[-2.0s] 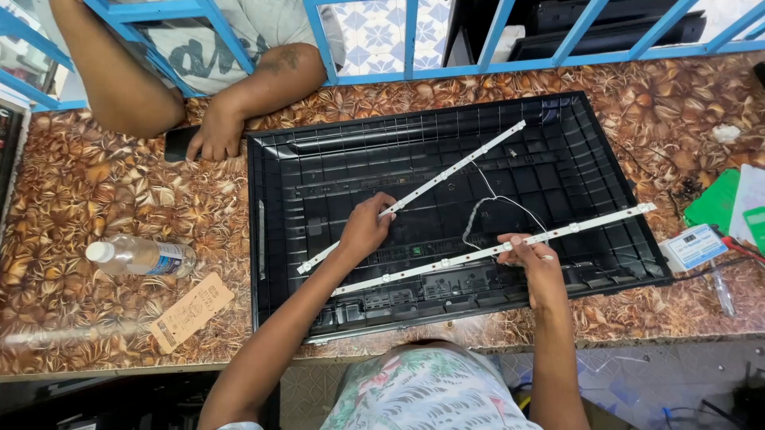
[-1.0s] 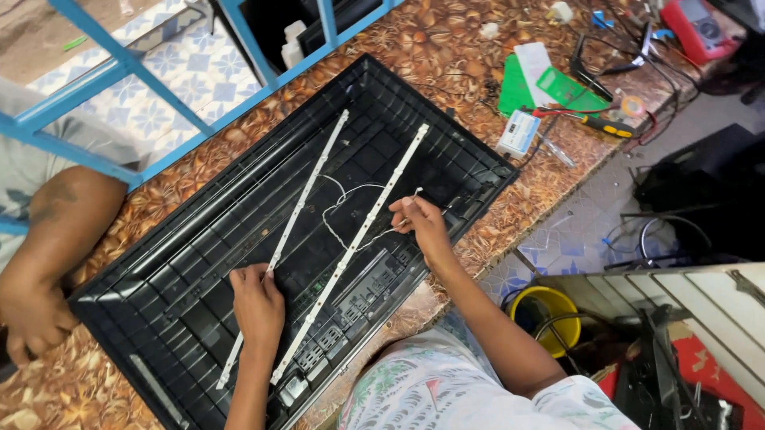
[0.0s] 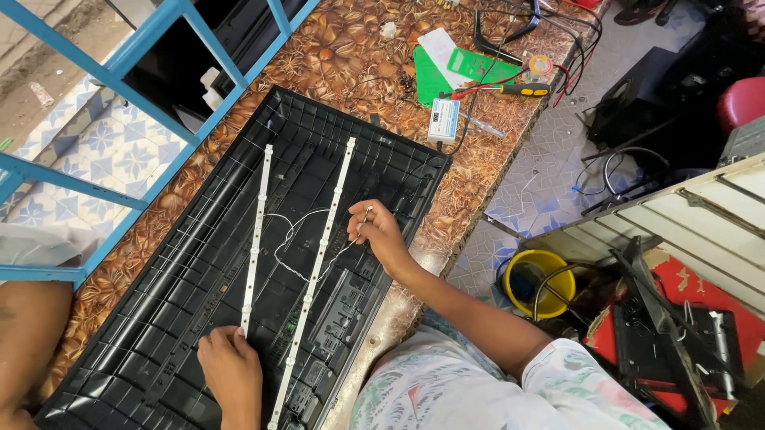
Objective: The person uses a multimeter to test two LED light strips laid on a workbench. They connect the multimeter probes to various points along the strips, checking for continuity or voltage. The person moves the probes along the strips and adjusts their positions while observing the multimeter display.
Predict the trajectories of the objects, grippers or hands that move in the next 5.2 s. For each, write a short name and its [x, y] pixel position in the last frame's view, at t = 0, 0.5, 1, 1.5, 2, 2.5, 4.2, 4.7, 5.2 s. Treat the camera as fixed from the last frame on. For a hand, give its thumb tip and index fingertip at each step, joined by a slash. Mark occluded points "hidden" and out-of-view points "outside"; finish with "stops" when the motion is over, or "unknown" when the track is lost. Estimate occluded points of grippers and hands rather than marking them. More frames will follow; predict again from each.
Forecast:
white LED backlight strip: [250, 281] [245, 293] [245, 293] [245, 293] [261, 291] [262, 299] hidden hidden [320, 213]
white LED backlight strip: [312, 283] [310, 283] [308, 281] [297, 291] [295, 293] [295, 299] hidden hidden [334, 212]
left hand: [238, 334]/[238, 334] [296, 340]/[284, 338] [294, 351]/[290, 350] [278, 354]/[280, 356] [261, 369]/[237, 358] [256, 367]/[253, 359] unknown
right hand: [360, 225]/[350, 213] [368, 204]/[354, 213] [375, 227]/[368, 205] [364, 219]/[360, 207] [355, 226]/[349, 225] [353, 229]/[347, 230] [328, 237]/[321, 244] unknown

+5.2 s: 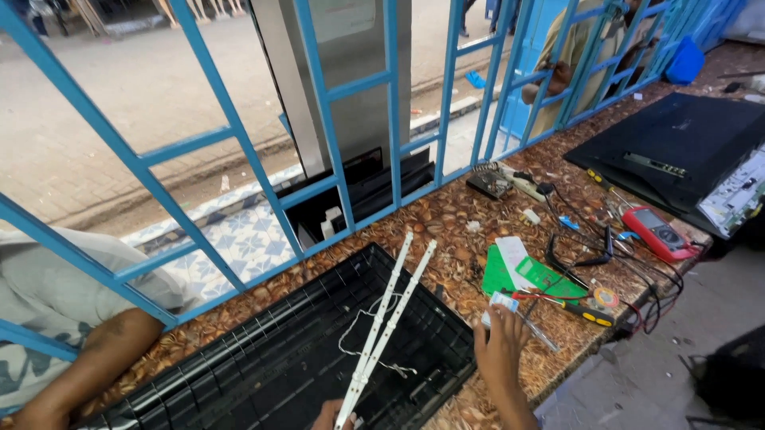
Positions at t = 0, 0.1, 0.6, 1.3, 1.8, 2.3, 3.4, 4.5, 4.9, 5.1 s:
white LED backlight strip: [372, 337] [373, 340] [387, 322] [415, 290] [409, 277] [418, 308] [421, 313] [403, 303] stops
white LED backlight strip: [382, 342] [385, 342] [405, 316] [435, 283] [427, 270] [439, 297] [465, 290] [463, 302] stops
black plastic TV back cover: [305, 373] [305, 373] [338, 353] [275, 395] [269, 399] [291, 362] stops
left hand: [353, 413]/[348, 406] [360, 409]/[357, 410] [392, 399]/[384, 397] [421, 359]/[416, 358] [443, 334]/[435, 329] [447, 344]/[439, 333] [441, 353]/[424, 337] [467, 362]/[465, 350] stops
right hand: [478, 322]/[483, 309] [483, 322]/[486, 308] [469, 334]/[463, 323] [429, 397]/[415, 361] [445, 401]/[424, 379] [518, 349]/[501, 345] [473, 367]/[466, 342] [490, 355]/[476, 351] [552, 278]/[542, 274] [578, 267]/[568, 263]

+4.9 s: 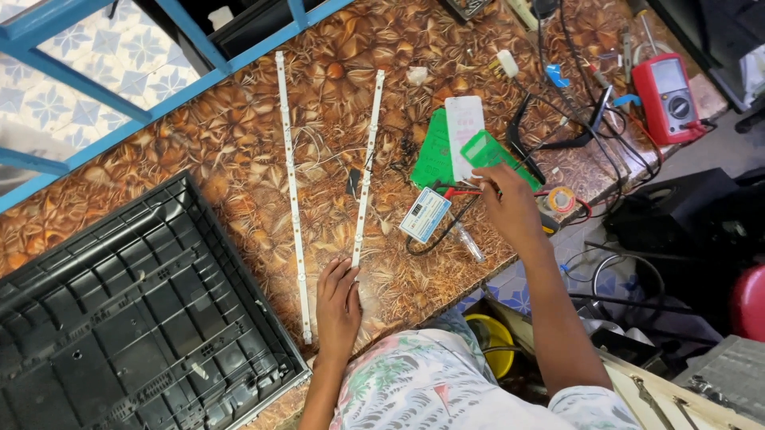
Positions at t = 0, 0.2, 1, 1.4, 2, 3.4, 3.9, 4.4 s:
white three-pin power plug: [507, 63] [507, 63] [507, 63] [507, 63] [531, 50] outside hidden hidden
right hand: [483, 182]/[472, 173] [521, 165]/[510, 155] [609, 109]/[599, 105] [527, 81]/[529, 77] [529, 46]/[523, 35] outside unknown

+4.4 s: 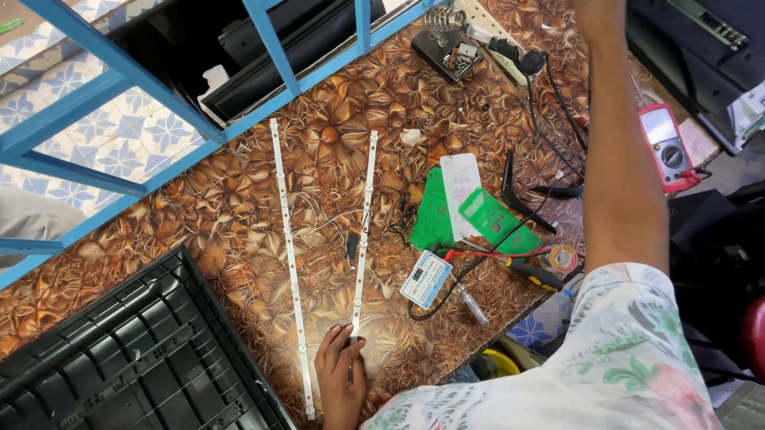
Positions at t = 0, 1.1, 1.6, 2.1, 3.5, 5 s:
white LED backlight strip: [361, 265] [364, 260] [365, 258] [367, 253] [382, 291] [377, 264]
grey test probe with red lead: hidden hidden hidden hidden [603, 139] [611, 98]
left hand: [358, 354]/[365, 343] [360, 353]/[369, 343] [360, 355]/[368, 343] [363, 344]/[370, 335] [394, 378]/[404, 366] [386, 348]/[394, 338]
right hand: outside [498, 34]/[493, 10] [522, 39]/[499, 23] [575, 49]/[557, 41] [667, 231]/[659, 222] [601, 111]/[623, 105]

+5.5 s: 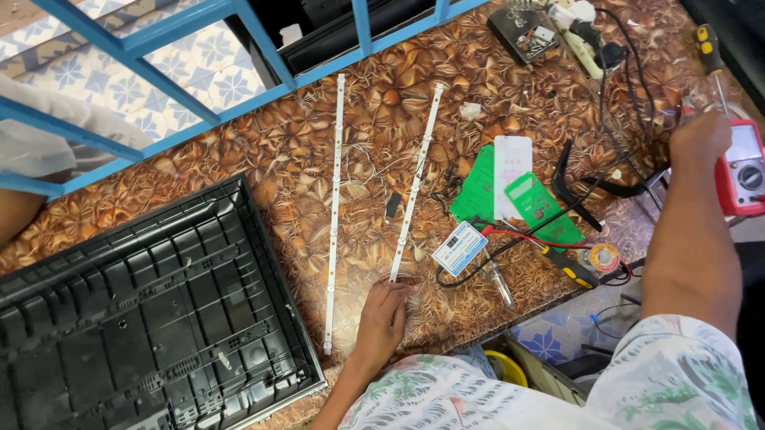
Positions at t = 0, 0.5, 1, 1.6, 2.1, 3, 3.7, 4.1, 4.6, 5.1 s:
white LED backlight strip: [409, 215] [408, 214] [405, 215] [401, 218] [395, 221] stops
grey test probe with black lead: [691, 116] hidden hidden [515, 249] [493, 265] [491, 270] [489, 271] [490, 266] [485, 264] [486, 258]
grey test probe with red lead: [679, 116] hidden hidden [531, 273] [499, 289] [497, 301] [496, 298] [496, 292] [490, 289] [491, 281]
left hand: [402, 301]/[413, 292] [402, 306]/[413, 301] [394, 308]/[405, 298] [379, 311]/[388, 292] [444, 298]/[442, 266] [443, 276]/[444, 239] [449, 272]/[449, 231] [451, 274]/[446, 232] [452, 273]/[436, 238] [452, 272]/[440, 236]

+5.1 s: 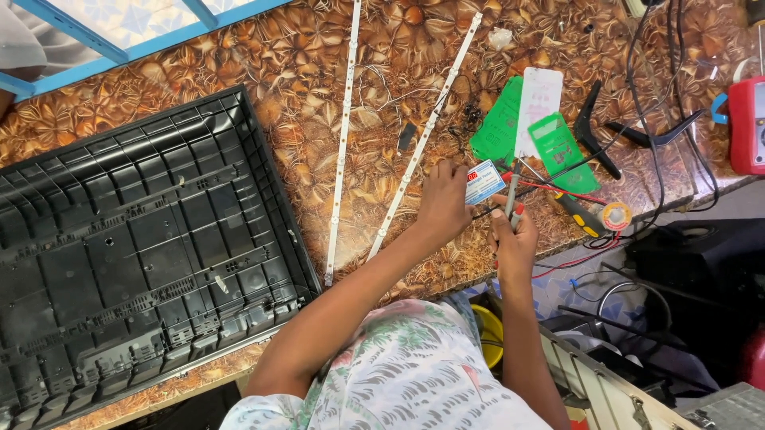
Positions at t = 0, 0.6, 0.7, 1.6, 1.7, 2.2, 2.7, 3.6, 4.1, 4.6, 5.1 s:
white LED backlight strip: [420, 147] [417, 155] [414, 163] [381, 219] [380, 220] [385, 212] stops
grey test probe with black lead: [512, 195] [497, 196] [490, 194] [449, 210] [446, 211] [434, 229] [393, 232] [366, 214] [357, 204] [361, 203] [363, 201]
grey test probe with red lead: [516, 216] [507, 219] [499, 219] [466, 228] [465, 229] [463, 244] [501, 227] [443, 230] [451, 221] [427, 222] [423, 220]
left hand: [473, 209]/[464, 170] [430, 188]/[437, 149] [414, 198]/[430, 159] [395, 234]/[401, 227] [404, 239]/[411, 235] [432, 246]/[449, 229] [414, 235]/[403, 229] [375, 203]/[372, 196] [361, 196]/[366, 190] [365, 193]/[373, 190] [367, 193]/[374, 190]
right hand: [498, 213]/[494, 198] [489, 215]/[484, 198] [481, 217]/[476, 200] [455, 230]/[442, 213] [454, 233]/[440, 216] [450, 246]/[443, 220] [501, 228]/[476, 209] [449, 229]/[439, 204] [431, 220]/[426, 202] [416, 203]/[408, 199] [414, 203]/[406, 200]

